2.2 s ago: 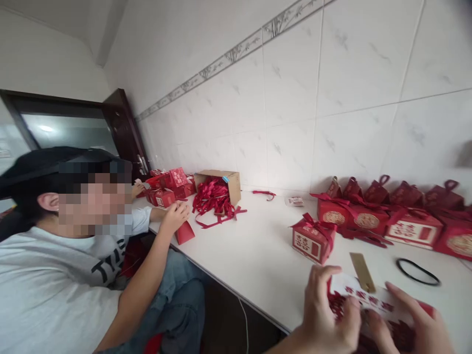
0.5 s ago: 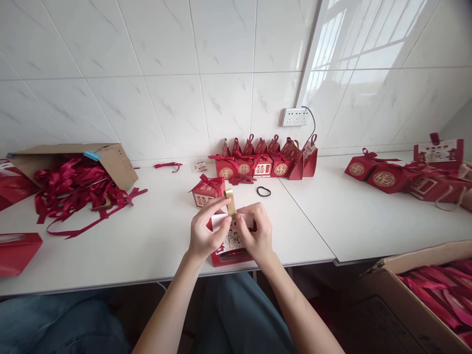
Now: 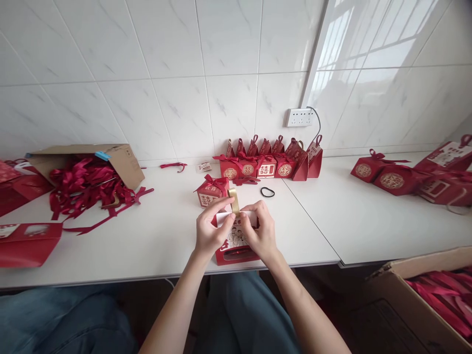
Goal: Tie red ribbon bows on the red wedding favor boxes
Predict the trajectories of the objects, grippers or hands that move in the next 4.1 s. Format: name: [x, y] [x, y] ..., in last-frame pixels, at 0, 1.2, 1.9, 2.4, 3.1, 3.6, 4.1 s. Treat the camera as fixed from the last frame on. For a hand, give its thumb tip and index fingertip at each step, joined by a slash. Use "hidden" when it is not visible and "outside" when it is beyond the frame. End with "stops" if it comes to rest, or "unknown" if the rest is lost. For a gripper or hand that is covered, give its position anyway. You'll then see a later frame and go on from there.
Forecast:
red window favor box with wedding couple card and gold loop: [237, 240] [245, 232] [265, 251] [263, 269] [279, 256] [292, 261] [301, 271]
left hand: [232, 213]/[233, 199] [230, 254]/[217, 226] [226, 243]/[228, 230] [225, 238]/[242, 231] [262, 297]/[226, 231] [248, 247]/[248, 230] [261, 251]/[276, 246]
right hand: [244, 213]/[242, 215] [260, 238]/[259, 220] [302, 256]/[273, 244] [302, 241]/[278, 243] [310, 256]/[295, 246] [338, 282]/[308, 260] [340, 251]/[303, 245]

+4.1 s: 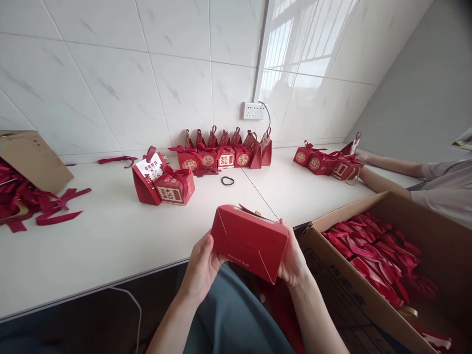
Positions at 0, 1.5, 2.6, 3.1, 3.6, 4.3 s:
red window favor box with wedding couple card and gold loop: [249, 242] [255, 230] [273, 244] [278, 247] [362, 238] [367, 256]
left hand: [213, 231]/[228, 225] [236, 250]/[221, 216] [269, 280]/[268, 253] [268, 270]/[261, 236] [246, 237]/[251, 217] [233, 233]/[248, 217]
right hand: [278, 219]/[253, 222] [278, 241]/[273, 228] [295, 232]/[290, 225] [303, 245]/[296, 232] [394, 242]/[384, 238] [414, 259]/[402, 252]

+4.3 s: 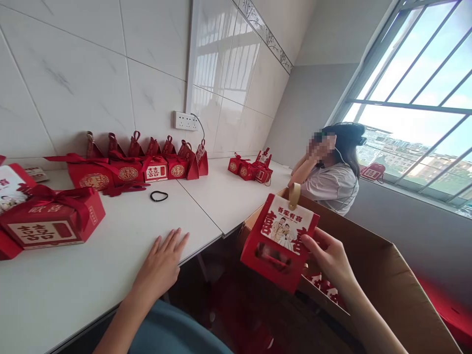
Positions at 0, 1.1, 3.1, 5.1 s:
left hand: [168, 262]/[187, 236] [169, 260]/[187, 235] [178, 254]/[185, 235] [183, 271]/[190, 240]
right hand: [300, 234]/[295, 230] [291, 236]/[277, 243] unknown

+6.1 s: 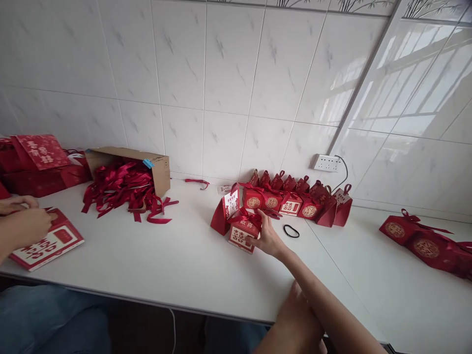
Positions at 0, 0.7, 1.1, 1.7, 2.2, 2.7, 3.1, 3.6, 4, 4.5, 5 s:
red double-happiness favor box with red ribbon: [246, 231] [279, 284] [283, 285] [285, 285] [294, 287] [294, 287] [294, 288] [339, 274] [347, 277] [348, 285] [435, 231]
left hand: [334, 341]/[346, 324] [270, 246]/[261, 256] [269, 252]/[260, 267] [264, 254]/[254, 271] [266, 261]/[260, 261] [269, 274]/[262, 285] [258, 269]/[253, 277] [261, 270]/[254, 277] [259, 271]/[252, 279] [256, 271]/[250, 280] [258, 272]/[253, 283]
right hand: [248, 240]/[257, 210] [295, 249]/[293, 260] [298, 260]/[304, 279] [301, 264]/[305, 284] [321, 315]/[306, 257] [300, 314]/[300, 257] [301, 314]/[302, 256] [371, 282]/[333, 270] [337, 296]/[361, 268] [344, 303]/[362, 274] [371, 251]/[409, 253]

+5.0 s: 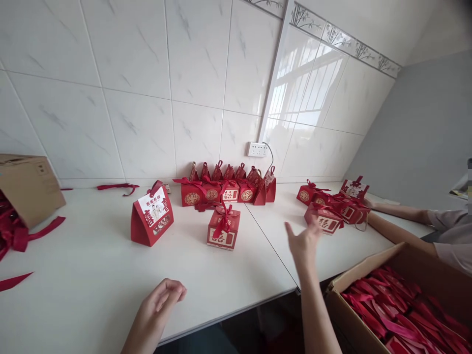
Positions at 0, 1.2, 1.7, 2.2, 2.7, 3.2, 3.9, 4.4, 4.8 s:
red double-happiness favor box with red ribbon: [223, 227] [209, 269] [211, 274] [215, 280] [217, 283] [209, 291] [209, 291] [205, 299] [210, 304]
left hand: [182, 282]/[181, 295] [202, 244]/[194, 251] [106, 256]/[95, 266] unknown
right hand: [283, 221]/[305, 215] [235, 248]/[235, 274] [287, 235]/[293, 250] [305, 239]/[308, 256] [261, 243]/[260, 239] [229, 285]/[236, 294] [236, 280]/[246, 300] [237, 278]/[246, 294] [236, 254]/[243, 267]

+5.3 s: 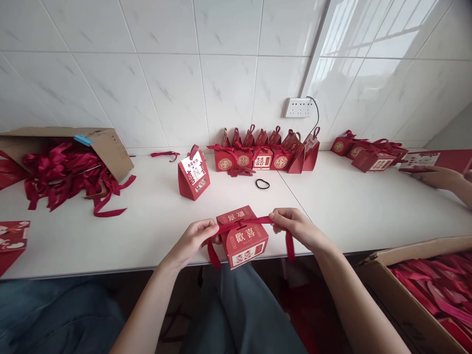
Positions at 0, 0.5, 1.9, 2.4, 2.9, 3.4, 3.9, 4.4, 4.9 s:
left hand: [219, 225]/[212, 238] [220, 226]/[210, 238] [238, 213]/[240, 216] [224, 231]/[218, 241] [226, 217]/[222, 222] [237, 205]/[234, 207] [243, 221]/[244, 222] [245, 215]/[247, 223] [242, 211]/[246, 222]
right hand: [267, 213]/[276, 229] [272, 218]/[275, 230] [239, 215]/[235, 217] [240, 214]/[237, 216] [238, 213]/[235, 213] [244, 217]/[245, 210] [248, 215]/[250, 215] [248, 212]/[249, 216] [248, 221]/[247, 222]

